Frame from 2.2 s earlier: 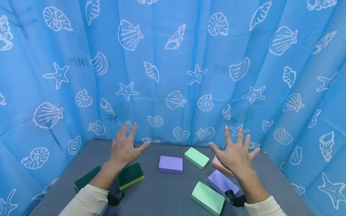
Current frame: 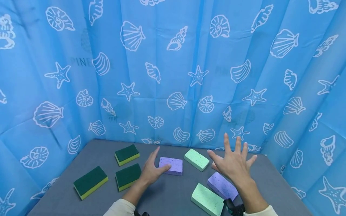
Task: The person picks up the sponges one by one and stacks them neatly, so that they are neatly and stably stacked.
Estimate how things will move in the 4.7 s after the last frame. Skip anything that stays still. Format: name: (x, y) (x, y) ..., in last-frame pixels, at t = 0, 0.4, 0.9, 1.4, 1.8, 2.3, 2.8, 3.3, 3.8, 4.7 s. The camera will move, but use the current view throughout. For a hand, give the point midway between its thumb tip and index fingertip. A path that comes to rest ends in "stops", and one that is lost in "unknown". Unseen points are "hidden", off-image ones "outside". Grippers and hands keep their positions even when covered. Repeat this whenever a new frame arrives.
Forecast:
left hand: (168, 155) (168, 156) (165, 160) (166, 164) stops

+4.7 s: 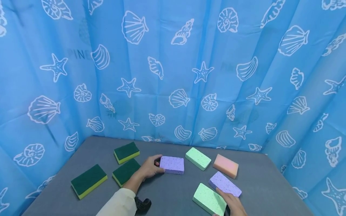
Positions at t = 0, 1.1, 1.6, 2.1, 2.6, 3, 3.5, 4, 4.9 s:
light green sponge: (209, 200) (209, 199) (211, 194) (211, 175) (206, 159) (198, 154) (191, 150) (182, 150) (177, 154)
right hand: (218, 202) (218, 203) (220, 195) (223, 177) (218, 162) (210, 155) (203, 150) (194, 149) (186, 155)

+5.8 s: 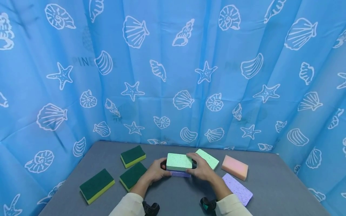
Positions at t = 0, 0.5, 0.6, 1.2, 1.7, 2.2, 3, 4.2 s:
right hand: (189, 162) (190, 163) (190, 163) (190, 164) (189, 164) (191, 160) (214, 151) (243, 180)

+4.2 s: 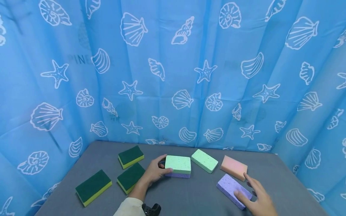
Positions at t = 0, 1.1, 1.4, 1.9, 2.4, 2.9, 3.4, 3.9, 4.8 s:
purple sponge: (234, 191) (234, 191) (234, 190) (233, 187) (232, 184) (231, 179) (221, 171) (208, 163) (191, 153)

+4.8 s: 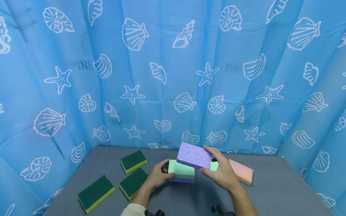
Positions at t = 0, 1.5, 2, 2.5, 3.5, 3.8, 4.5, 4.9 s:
purple sponge: (194, 157) (186, 158) (183, 162) stops
left hand: (176, 167) (177, 167) (177, 167) (177, 167) (176, 164) (178, 160) (178, 160) unknown
right hand: (205, 157) (196, 158) (194, 162) (192, 164) (193, 163) (193, 163) (221, 145) (227, 146)

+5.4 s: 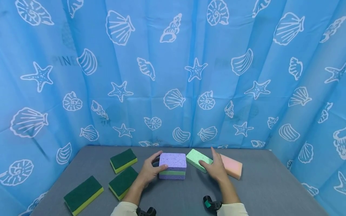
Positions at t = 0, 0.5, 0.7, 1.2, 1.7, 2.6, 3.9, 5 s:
light green sponge: (199, 160) (199, 159) (199, 158) (205, 150) (208, 146) (207, 143) (193, 143) (181, 144)
right hand: (210, 154) (209, 162) (210, 161) (215, 153) (219, 149) (219, 145) (205, 146) (192, 146)

